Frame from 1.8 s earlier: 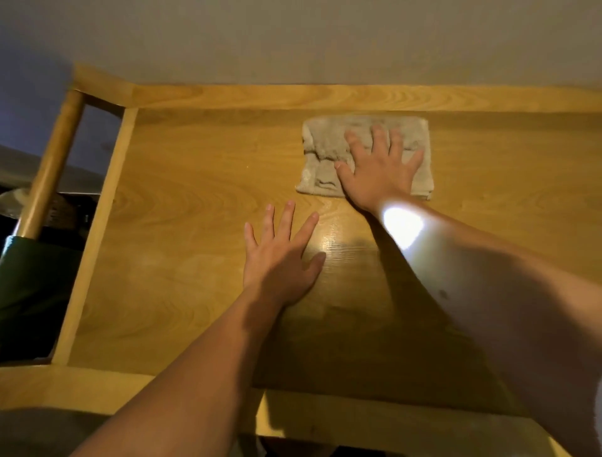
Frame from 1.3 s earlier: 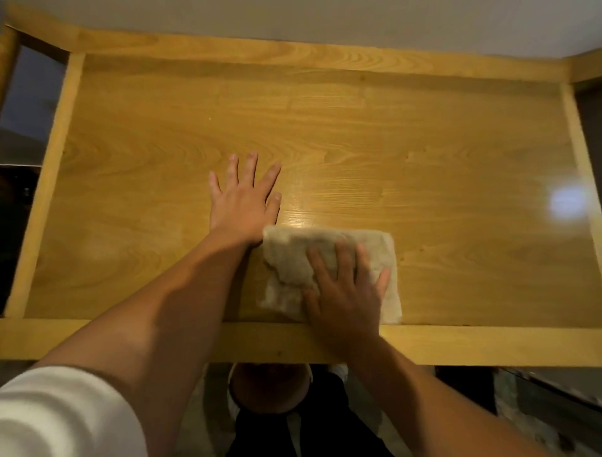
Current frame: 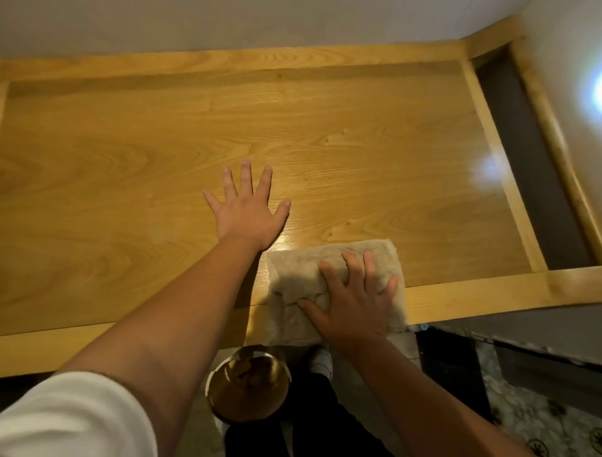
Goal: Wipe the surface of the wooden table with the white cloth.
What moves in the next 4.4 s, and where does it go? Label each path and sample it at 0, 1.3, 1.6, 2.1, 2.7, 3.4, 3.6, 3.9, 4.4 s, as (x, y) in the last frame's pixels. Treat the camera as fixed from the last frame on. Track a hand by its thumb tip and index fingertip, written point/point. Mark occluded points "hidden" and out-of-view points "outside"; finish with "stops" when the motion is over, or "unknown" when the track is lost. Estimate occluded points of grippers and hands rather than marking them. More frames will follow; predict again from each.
folded white cloth: (336, 293) (328, 198) (316, 165) (305, 113) (302, 81) (351, 286) (355, 285) (386, 272) (384, 275)
left hand: (288, 197)/(265, 167) (272, 191)/(259, 167) (276, 188)/(256, 167) (282, 198)/(256, 173) (280, 196)/(259, 167) (271, 191)/(258, 168) (277, 192)/(258, 168) (293, 198)/(264, 167) (344, 185)/(314, 156)
right hand: (300, 300)/(322, 267) (287, 201)/(302, 166) (281, 163)/(298, 130) (272, 105)/(290, 80) (277, 79)/(286, 59) (328, 296)/(332, 263) (337, 292)/(340, 258) (360, 282)/(368, 243) (359, 282)/(368, 242)

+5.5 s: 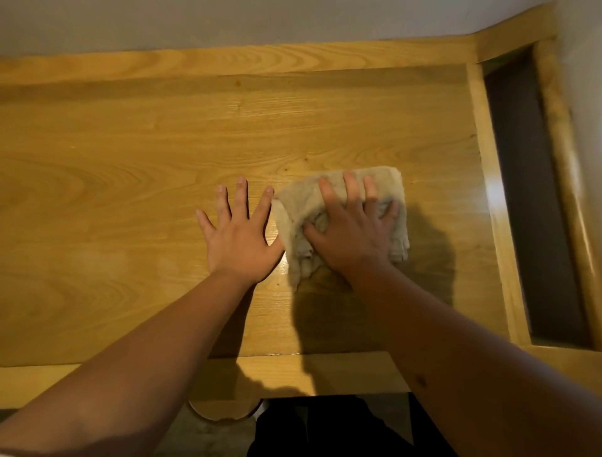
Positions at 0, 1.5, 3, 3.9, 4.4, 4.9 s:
folded white cloth: (342, 222) (337, 236) (407, 341) (407, 210) (384, 81) (388, 106)
left hand: (288, 225)/(266, 188) (271, 220)/(265, 189) (343, 233)/(314, 192) (353, 220)/(333, 184) stops
right hand: (303, 223)/(324, 180) (316, 247)/(321, 212) (376, 347)/(398, 297) (368, 212)/(384, 167) (355, 77)/(376, 46) (370, 107)/(375, 81)

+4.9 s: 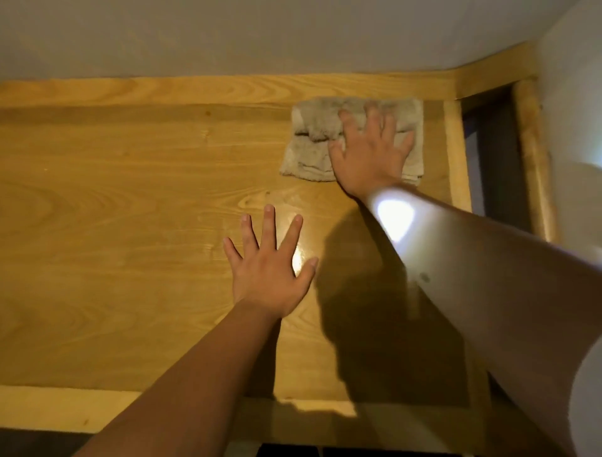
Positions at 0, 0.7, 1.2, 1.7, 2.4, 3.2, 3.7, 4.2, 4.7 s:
folded white cloth: (356, 139) (369, 381) (403, 399) (434, 400) (436, 248) (420, 123) (419, 105) (414, 233) (382, 388)
left hand: (313, 255)/(295, 216) (308, 252)/(293, 214) (387, 291)/(383, 247) (395, 293)/(383, 247) (384, 291)/(373, 258) (388, 297)/(376, 250) (391, 296)/(380, 250) (398, 295)/(352, 234) (349, 363)/(339, 316)
right hand: (335, 141)/(345, 113) (343, 389)/(356, 346) (377, 415)/(388, 365) (399, 401)/(428, 350) (404, 247)/(428, 201) (396, 117)/(413, 85) (398, 104)/(409, 76) (394, 240)/(401, 204) (351, 402)/(367, 348)

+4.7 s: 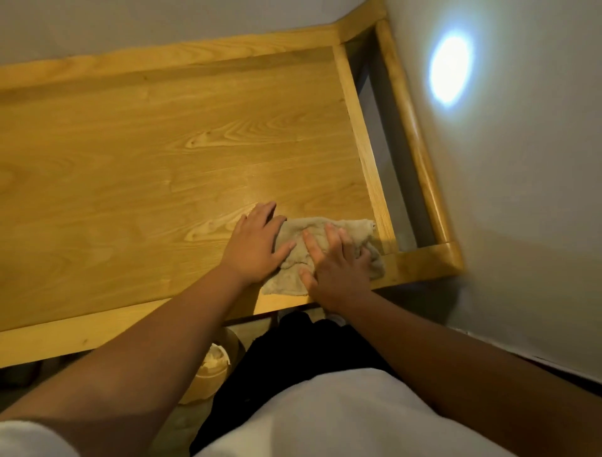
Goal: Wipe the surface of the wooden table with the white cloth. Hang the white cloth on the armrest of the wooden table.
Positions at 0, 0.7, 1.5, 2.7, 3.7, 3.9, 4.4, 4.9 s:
folded white cloth: (323, 256) (325, 258) (325, 212) outside outside outside outside outside
left hand: (293, 241)/(283, 216) (289, 240)/(282, 238) (249, 191)/(258, 187) outside outside outside outside outside
right hand: (301, 270)/(308, 233) (353, 240)/(357, 228) (387, 195)/(388, 178) outside outside outside outside outside

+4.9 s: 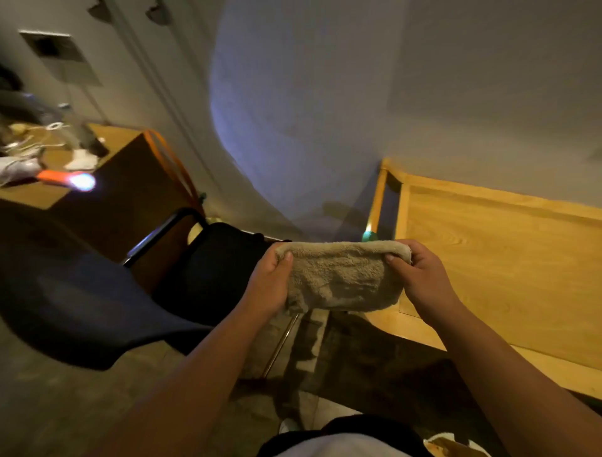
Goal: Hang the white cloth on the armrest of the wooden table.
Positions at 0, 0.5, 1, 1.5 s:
folded white cloth: (342, 275) (391, 224) (389, 199) (375, 196)
left hand: (289, 250)/(300, 245) (347, 194)/(356, 197) (355, 174)/(361, 177) (352, 173)/(359, 173)
right hand: (387, 255)/(383, 248) (432, 213)/(431, 207) (423, 192)/(422, 185) (405, 189)/(403, 184)

